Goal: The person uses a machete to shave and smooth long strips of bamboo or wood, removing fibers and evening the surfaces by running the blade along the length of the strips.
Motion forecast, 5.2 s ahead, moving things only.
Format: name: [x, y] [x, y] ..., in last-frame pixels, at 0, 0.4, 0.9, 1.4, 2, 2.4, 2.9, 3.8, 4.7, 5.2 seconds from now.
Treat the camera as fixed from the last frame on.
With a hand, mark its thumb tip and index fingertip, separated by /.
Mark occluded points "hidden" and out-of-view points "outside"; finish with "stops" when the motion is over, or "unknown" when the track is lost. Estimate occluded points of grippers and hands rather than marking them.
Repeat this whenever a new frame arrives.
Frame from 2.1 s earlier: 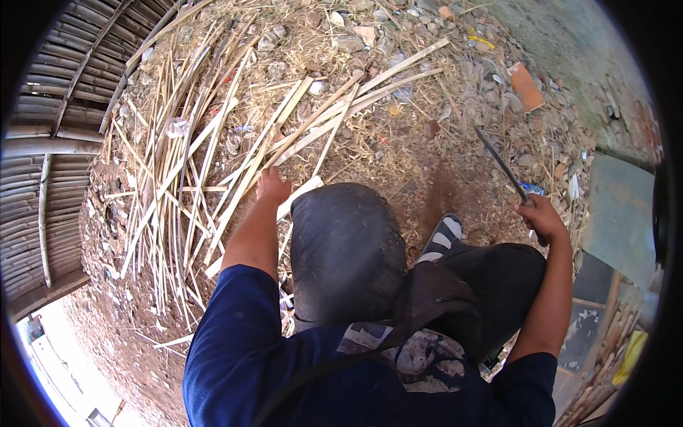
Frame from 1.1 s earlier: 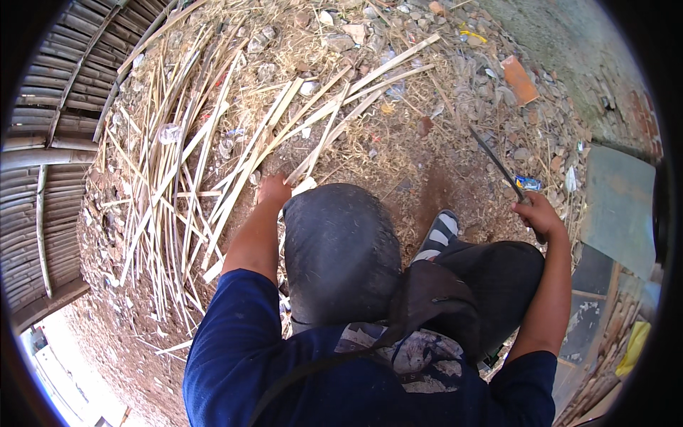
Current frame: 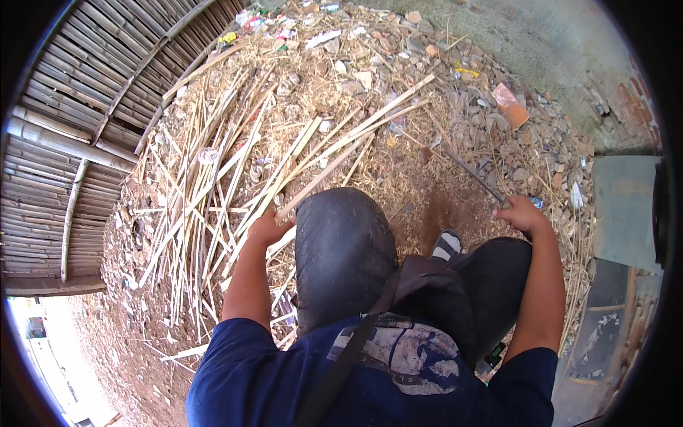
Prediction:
machete: [482, 183] [479, 185] [487, 186] [501, 132] [523, 122] [550, 129] [543, 127] [455, 146] [438, 136] [426, 151]
flat bamboo strip: [322, 175] [334, 161] [307, 124] [372, 112] [453, 150] [457, 148] [458, 152] [442, 140] [433, 150] [437, 163]
left hand: [288, 221]/[274, 217] [284, 214]/[271, 216] [260, 234]/[249, 232] [271, 203]/[259, 200] [341, 191]/[325, 178] [338, 198]/[310, 162] [299, 196]/[261, 174] [368, 214]/[349, 215] [363, 225]/[344, 224] [363, 230]/[343, 227]
right hand: [494, 214]/[504, 209] [495, 219]/[505, 208] [499, 220]/[508, 205] [501, 185]/[506, 175] [497, 165]/[500, 166] [521, 155]/[515, 147] [514, 158]/[510, 153] [473, 190]/[479, 179] [470, 185]/[469, 172] [473, 185]/[472, 169]

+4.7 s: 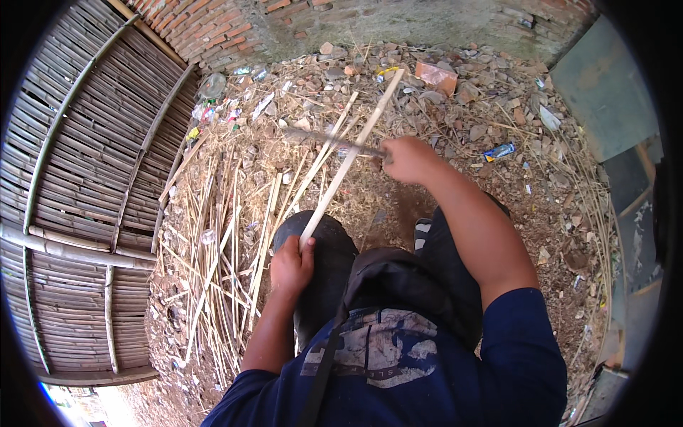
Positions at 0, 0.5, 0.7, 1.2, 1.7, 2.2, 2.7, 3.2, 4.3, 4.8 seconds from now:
machete: [344, 144] [344, 160] [398, 117] [356, 148] [358, 151] [345, 146] [335, 151] [333, 177] [382, 106] [396, 93]
flat bamboo strip: [351, 157] [360, 165] [366, 173] [349, 155] [336, 144] [324, 140] [321, 143] [348, 156] [349, 152] [353, 154]
left hand: [312, 241]/[301, 245] [315, 245]/[302, 249] [317, 243]/[304, 247] [310, 238]/[300, 247] [300, 235]/[296, 248] [293, 231]/[296, 246] [293, 232]/[295, 246] [301, 236]/[298, 248] [302, 238]/[296, 249] [303, 242]/[297, 249]
right hand: [391, 168]/[389, 157] [398, 167]/[395, 154] [414, 145]/[416, 133] [401, 164]/[408, 155] [391, 170]/[391, 160] [394, 166]/[392, 159] [389, 166]/[387, 159] [392, 167]/[387, 161] [409, 143]/[406, 136] [415, 131]/[418, 122]

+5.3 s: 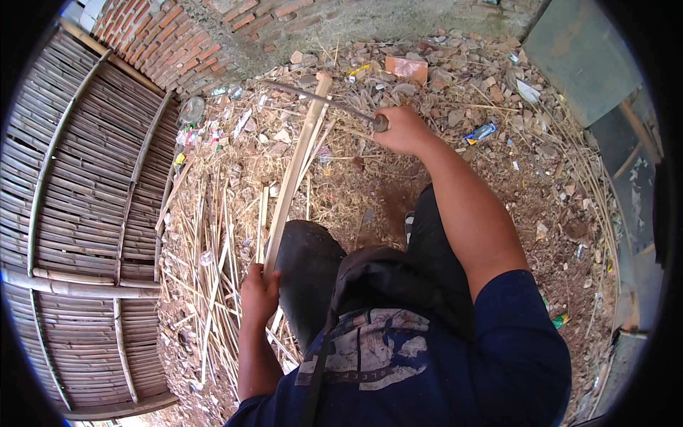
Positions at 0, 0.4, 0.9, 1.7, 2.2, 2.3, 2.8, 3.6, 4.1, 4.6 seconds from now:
machete: [333, 104] [317, 149] [316, 200] [315, 198] [311, 197] [320, 189] [332, 162] [328, 172] [366, 122] [305, 187]
flat bamboo strip: [293, 171] [282, 206] [301, 217] [300, 225] [303, 224] [307, 220] [307, 227] [309, 220] [311, 217] [302, 222]
left hand: [277, 272]/[267, 272] [271, 294]/[269, 301] [277, 307]/[277, 315] [285, 310]/[279, 319] [285, 306]/[277, 313] [284, 305]/[276, 311] [283, 305]/[277, 311] [283, 305]/[276, 311] [283, 308]/[283, 314] [285, 308]/[282, 314]
right hand: [380, 135]/[377, 122] [376, 159]/[371, 152] [371, 189]/[362, 184] [368, 188]/[360, 183] [365, 189]/[358, 182] [366, 187]/[359, 181] [376, 173]/[372, 166] [377, 174]/[370, 169] [389, 143]/[392, 136] [363, 181]/[358, 175]

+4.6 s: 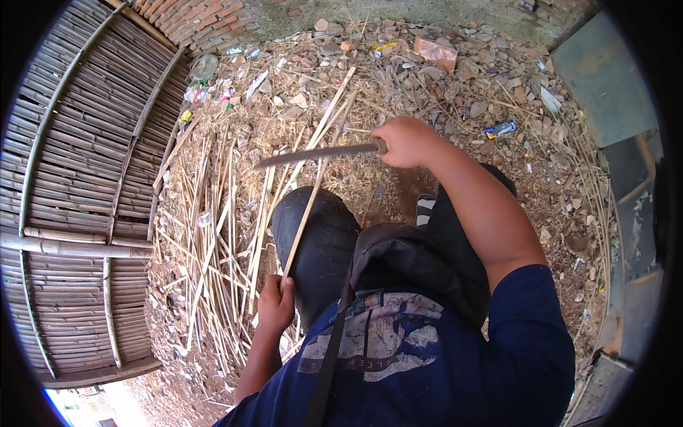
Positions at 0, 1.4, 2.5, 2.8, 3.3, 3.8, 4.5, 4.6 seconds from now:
machete: [327, 152] [346, 139] [335, 144] [337, 139] [346, 137] [332, 159] [346, 136] [345, 134]
left hand: [288, 279]/[284, 285] [287, 277]/[280, 285] [275, 272]/[275, 286] [275, 273]/[277, 290] [277, 273]/[278, 290] stops

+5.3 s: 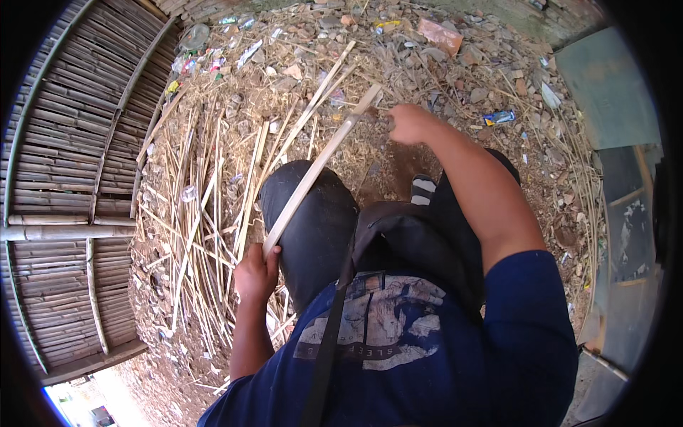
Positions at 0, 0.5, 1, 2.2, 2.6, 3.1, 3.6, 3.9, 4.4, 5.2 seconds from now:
machete: [352, 114] [360, 96] [361, 75] [353, 99] [349, 87] [376, 77] [387, 64] [359, 88] [320, 97] [344, 103]
flat bamboo strip: [318, 168] [314, 164] [310, 166] [316, 167] [307, 158] [309, 161] [315, 164] [313, 168] [304, 164] [312, 158]
left hand: [276, 248]/[261, 257] [273, 246]/[259, 254] [269, 250]/[257, 261] [273, 248]/[268, 262] [268, 248]/[269, 265] [266, 255]/[264, 267] [272, 258]/[267, 267] [273, 264]/[270, 273] [271, 258]/[268, 264] [281, 257]/[277, 269]
right hand: [393, 133]/[386, 125] [407, 120]/[401, 113] [408, 106]/[404, 98] [403, 120]/[399, 115] [394, 115]/[395, 109] [412, 101]/[413, 95] [405, 94]/[408, 77] [386, 114]/[386, 97] [379, 122]/[378, 107] [388, 126]/[392, 109]

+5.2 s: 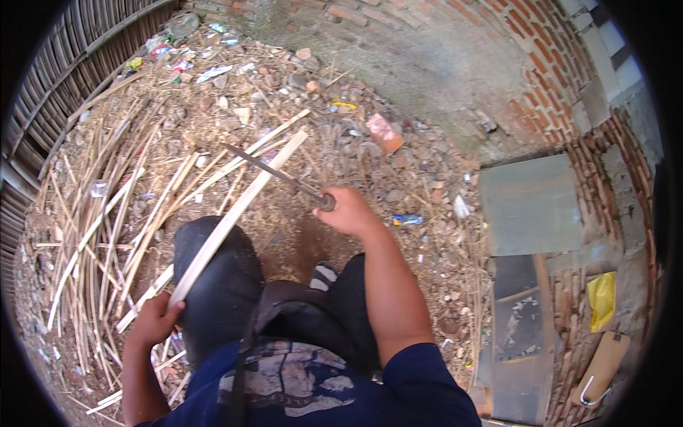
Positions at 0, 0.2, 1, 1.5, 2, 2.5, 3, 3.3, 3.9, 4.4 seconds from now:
machete: [284, 177] [271, 180] [252, 157] [239, 189] [252, 185] [254, 203] [276, 184] [282, 180] [273, 151] [275, 150]
flat bamboo strip: [234, 216] [223, 224] [183, 219] [221, 206] [243, 200] [228, 212] [241, 218] [240, 212] [234, 204] [235, 202]
left hand: [181, 305]/[174, 314] [178, 310]/[175, 323] [161, 327]/[165, 340] [176, 317]/[169, 329] [183, 299]/[174, 309] [175, 304]/[164, 315] [180, 310]/[171, 325] stops
right hand: [315, 214]/[323, 198] [309, 214]/[314, 200] [293, 197]/[292, 182] [285, 220]/[288, 205] [291, 222]/[295, 208] [288, 214]/[288, 196] [295, 210]/[297, 204] [296, 204]/[298, 196] [303, 197]/[304, 191] [304, 196]/[303, 183]

